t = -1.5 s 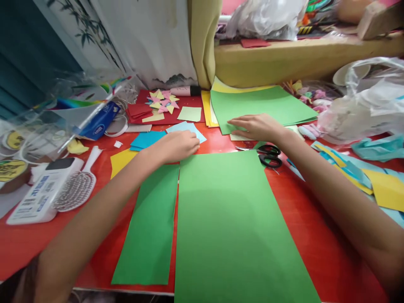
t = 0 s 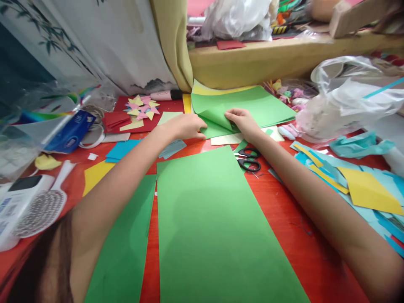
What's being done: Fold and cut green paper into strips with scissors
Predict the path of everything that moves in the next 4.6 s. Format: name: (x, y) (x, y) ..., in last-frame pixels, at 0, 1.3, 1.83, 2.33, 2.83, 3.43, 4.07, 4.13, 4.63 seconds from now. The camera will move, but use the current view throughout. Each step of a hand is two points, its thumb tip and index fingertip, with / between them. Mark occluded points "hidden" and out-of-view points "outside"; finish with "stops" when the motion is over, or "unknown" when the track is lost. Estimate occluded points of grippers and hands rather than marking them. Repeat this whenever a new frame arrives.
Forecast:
narrow green paper pieces: (126, 240) (126, 240) (126, 240) (126, 240) (126, 240) (126, 245) (126, 246) (127, 246) (125, 250)
left hand: (205, 138)/(204, 133) (211, 116)/(209, 110) (209, 139)/(208, 130) (207, 139)/(208, 130) (147, 185)/(145, 170) (126, 196)/(132, 196) (128, 195)/(131, 195) (129, 194)/(133, 194) (182, 172)/(182, 160)

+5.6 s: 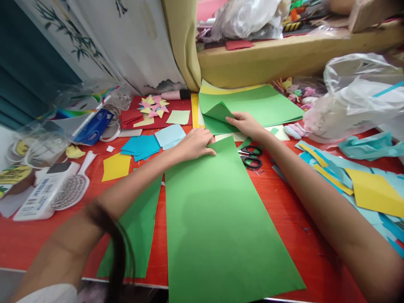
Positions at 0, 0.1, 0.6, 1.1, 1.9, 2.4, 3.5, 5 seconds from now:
left hand: (217, 153)/(209, 146) (218, 143)/(210, 138) (215, 137)/(214, 129) (214, 136)/(212, 130) (212, 137)/(220, 126) (213, 135)/(219, 124) (216, 125)/(218, 122) unknown
right hand: (225, 118)/(225, 125) (225, 118)/(226, 125) (225, 118)/(224, 123) (225, 117)/(224, 122) (226, 117)/(225, 123) (226, 116)/(224, 123) (227, 115)/(227, 121) (225, 115)/(224, 116)

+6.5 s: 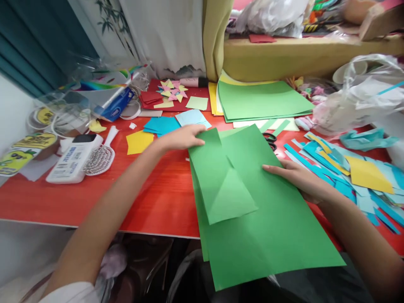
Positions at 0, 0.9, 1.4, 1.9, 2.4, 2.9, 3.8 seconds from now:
large green paper sheet: (199, 206) (199, 206) (199, 206) (214, 198) (198, 104) (251, 60) (263, 95)
large green paper sheet: (262, 206) (261, 202) (270, 200) (294, 204) (294, 225) (255, 210) (249, 204)
narrow green paper pieces: (220, 178) (236, 183) stops
left hand: (203, 143)/(206, 136) (178, 133)/(191, 133) (179, 132)/(190, 133) (200, 147)/(190, 141) (162, 91)/(158, 96) (206, 86)/(204, 84) (224, 107)/(223, 102)
right hand: (261, 170)/(257, 166) (266, 164)/(266, 152) (272, 166)/(274, 155) (297, 170)/(295, 160) (326, 200)/(328, 188) (309, 186)/(304, 167) (251, 115)/(238, 111)

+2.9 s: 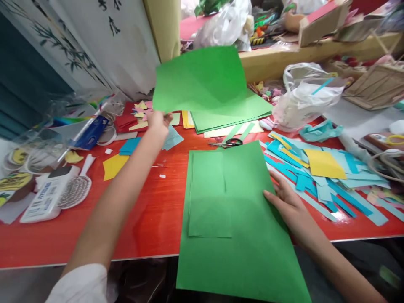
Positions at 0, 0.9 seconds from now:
large green paper sheet: (201, 82) (224, 106)
left hand: (169, 107)/(167, 106) (192, 121)/(191, 117)
right hand: (265, 188)/(263, 169) (218, 125)/(207, 122)

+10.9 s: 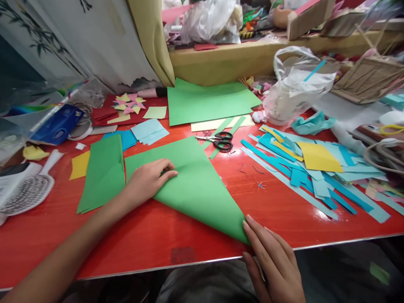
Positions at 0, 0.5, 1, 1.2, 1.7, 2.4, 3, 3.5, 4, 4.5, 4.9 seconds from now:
large green paper sheet: (193, 183) (192, 182) (192, 182) (192, 181) (194, 180) (193, 180) (192, 179) (192, 176) (191, 178) (187, 177) (185, 178)
left hand: (177, 171)/(172, 173) (179, 170)/(173, 172) (179, 170)/(173, 173) (180, 170)/(173, 173) (179, 170)/(173, 172) (178, 170)/(173, 172) (178, 170)/(173, 172) (189, 201)/(196, 181) (241, 284)/(245, 242) (180, 259)/(194, 213) (145, 216)/(152, 185)
right hand: (248, 251)/(246, 228) (252, 253)/(247, 231) (253, 250)/(243, 231) (251, 249)/(242, 234) (256, 247)/(247, 236) (255, 251)/(244, 237) (255, 253)/(242, 240) stops

